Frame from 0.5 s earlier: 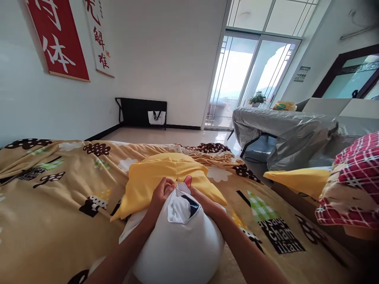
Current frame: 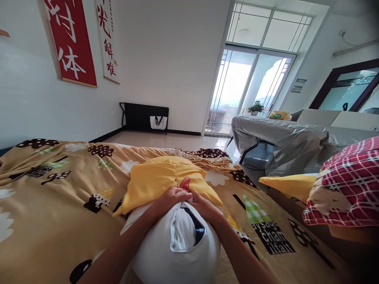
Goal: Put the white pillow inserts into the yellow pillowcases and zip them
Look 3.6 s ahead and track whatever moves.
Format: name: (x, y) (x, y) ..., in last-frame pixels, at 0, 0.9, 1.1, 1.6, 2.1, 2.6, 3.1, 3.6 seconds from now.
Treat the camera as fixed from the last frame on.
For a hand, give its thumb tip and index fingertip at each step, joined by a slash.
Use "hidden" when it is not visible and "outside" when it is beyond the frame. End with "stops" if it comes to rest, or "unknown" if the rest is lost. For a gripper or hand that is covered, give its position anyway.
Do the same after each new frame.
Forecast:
white pillow insert: (178, 245) (180, 213) (181, 219) (182, 226) (181, 221) (179, 223) (178, 220) (177, 221)
left hand: (191, 195)/(187, 203) (189, 172)/(187, 178) (192, 175)/(192, 183) (192, 181)/(191, 190) (175, 172)/(176, 176) (171, 193)/(173, 188) (170, 186)/(170, 184) (164, 189)/(164, 187)
right hand: (180, 201)/(179, 203) (181, 180)/(193, 161) (189, 190)/(196, 179) (194, 198)/(207, 185) (194, 200)/(189, 189) (192, 206)/(187, 195) (186, 200)/(184, 193) (184, 201)/(177, 193)

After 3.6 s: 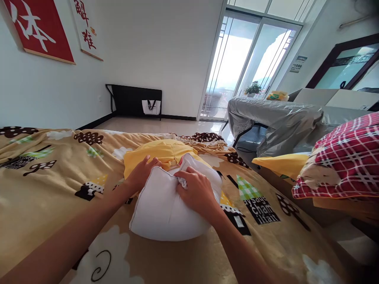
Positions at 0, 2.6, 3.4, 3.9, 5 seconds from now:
white pillow insert: (173, 204) (175, 187) (179, 190) (186, 205) (202, 186)
yellow pillowcase with rabbit print: (157, 154) (151, 157) (153, 156) (156, 159) (170, 159)
left hand: (159, 173)/(159, 172) (135, 194)/(138, 197) (155, 165)/(157, 170) (161, 174)/(161, 170) (169, 171)/(168, 172)
right hand: (180, 184)/(172, 177) (174, 160)/(180, 158) (173, 163)/(170, 163) (164, 230)/(158, 193) (192, 156)/(196, 158)

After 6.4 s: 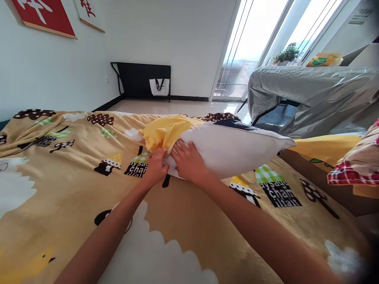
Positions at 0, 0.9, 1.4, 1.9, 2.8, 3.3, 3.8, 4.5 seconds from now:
white pillow insert: (225, 148) (175, 165) (141, 193) (141, 185) (178, 178) (187, 178) (183, 174) (186, 173)
yellow pillowcase with rabbit print: (167, 131) (170, 122) (157, 113) (158, 114) (174, 129) (179, 131) (182, 131) (182, 132)
left hand: (166, 165)/(170, 154) (128, 161)/(136, 160) (143, 142)/(152, 138) (144, 144)/(143, 147) (177, 149)/(176, 148) (197, 148)/(196, 147) (186, 145)/(181, 150) (183, 152)/(187, 150)
right hand: (176, 166)/(171, 150) (194, 153)/(199, 151) (124, 235)/(144, 209) (127, 192)/(143, 177) (181, 157)/(181, 155) (209, 170)/(203, 161) (173, 179)/(176, 157) (187, 162)/(188, 157)

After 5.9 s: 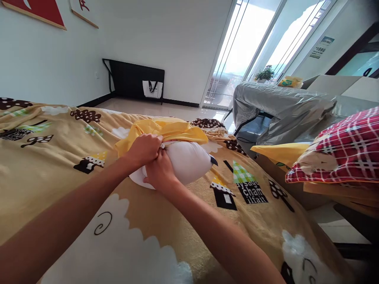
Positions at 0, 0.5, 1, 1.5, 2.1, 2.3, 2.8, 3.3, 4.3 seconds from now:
white pillow insert: (178, 163) (159, 165) (105, 163) (108, 169) (112, 167) (114, 165) (129, 172) (124, 170) (122, 175)
yellow pillowcase with rabbit print: (163, 131) (153, 125) (116, 105) (125, 105) (127, 107) (125, 106) (108, 126) (102, 122) (94, 138)
left hand: (156, 148)/(158, 148) (128, 154)/(131, 154) (61, 147)/(77, 144) (114, 132)/(115, 131) (116, 127)/(112, 128) (110, 127)/(103, 129) (124, 145)/(124, 144) (115, 136)/(117, 135) (92, 186)/(92, 181)
right hand: (146, 180)/(149, 158) (178, 178)/(183, 157) (103, 166)/(103, 144) (117, 172)/(113, 150) (111, 168)/(110, 143) (111, 161)/(108, 142) (117, 157)/(116, 150) (138, 159)/(137, 139) (122, 157)/(129, 141)

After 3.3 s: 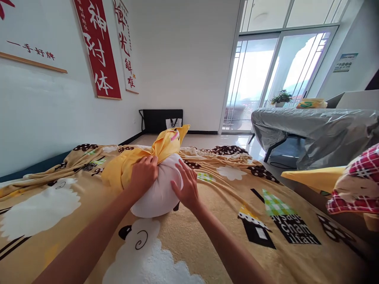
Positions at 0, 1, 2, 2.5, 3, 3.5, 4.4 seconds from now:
white pillow insert: (160, 189) (157, 194) (175, 199) (181, 195) (182, 177) (163, 179) (204, 158)
yellow pillowcase with rabbit print: (148, 156) (144, 167) (182, 154) (191, 162) (176, 144) (174, 152) (168, 104)
left hand: (155, 165)/(155, 164) (141, 200)/(143, 195) (150, 174)/(144, 172) (145, 165)/(152, 167) (155, 158)/(161, 162) (125, 184)/(127, 185) (173, 143)/(178, 155)
right hand: (169, 181)/(169, 166) (157, 181)/(161, 168) (163, 186)/(180, 169) (159, 213)/(155, 195) (168, 172)/(165, 160) (151, 205)/(150, 189) (158, 161)/(164, 154)

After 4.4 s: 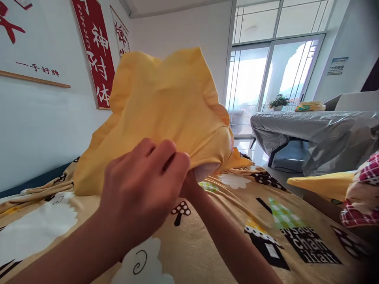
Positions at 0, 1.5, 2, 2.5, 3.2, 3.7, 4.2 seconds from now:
white pillow insert: (203, 170) (166, 192) (168, 192) (171, 192) (176, 194) (183, 190) (173, 184)
yellow pillowcase with rabbit print: (163, 118) (194, 215) (173, 205) (174, 240) (180, 238) (187, 234) (175, 163)
left hand: (165, 162)/(172, 174) (168, 226)/(161, 233) (141, 163)/(132, 177) (144, 193)/(123, 204) (137, 192)/(133, 196) (141, 183)/(137, 183) (122, 181)/(121, 181)
right hand: (156, 174)/(162, 166) (174, 214)/(177, 217) (194, 164)/(203, 167) (207, 196)/(219, 189) (227, 199)/(231, 197) (240, 181)/(238, 182) (237, 169)/(236, 169)

